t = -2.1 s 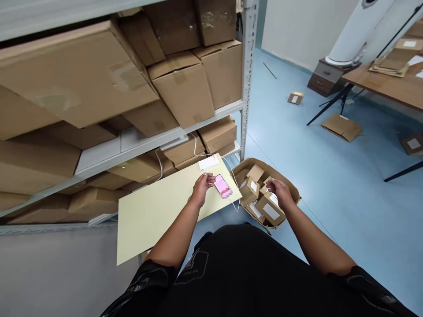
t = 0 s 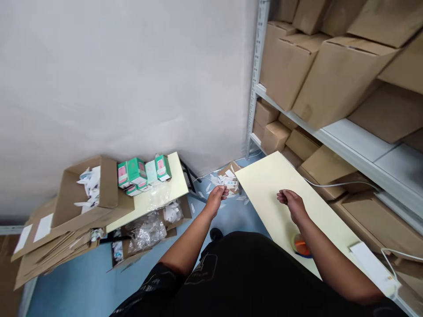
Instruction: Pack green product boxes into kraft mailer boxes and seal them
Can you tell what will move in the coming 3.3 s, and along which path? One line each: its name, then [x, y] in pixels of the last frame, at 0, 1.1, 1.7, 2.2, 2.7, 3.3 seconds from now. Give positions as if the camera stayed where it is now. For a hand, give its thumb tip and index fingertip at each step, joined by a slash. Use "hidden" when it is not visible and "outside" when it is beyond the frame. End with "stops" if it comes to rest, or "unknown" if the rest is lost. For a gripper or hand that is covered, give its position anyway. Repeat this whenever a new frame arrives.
green product box: [136, 171] [136, 171] [136, 171] [136, 171] [139, 175] [154, 165]
left hand: [224, 185]/[227, 188] [144, 181]/[149, 183] [129, 182]/[129, 182] [134, 181]/[131, 182] [132, 178]/[135, 179] [142, 169]/[147, 168]
right hand: [281, 190]/[280, 193] [187, 159]/[191, 162] [159, 168]/[162, 170] [135, 175]/[141, 175] [137, 175]/[145, 174] [154, 161]/[156, 166]

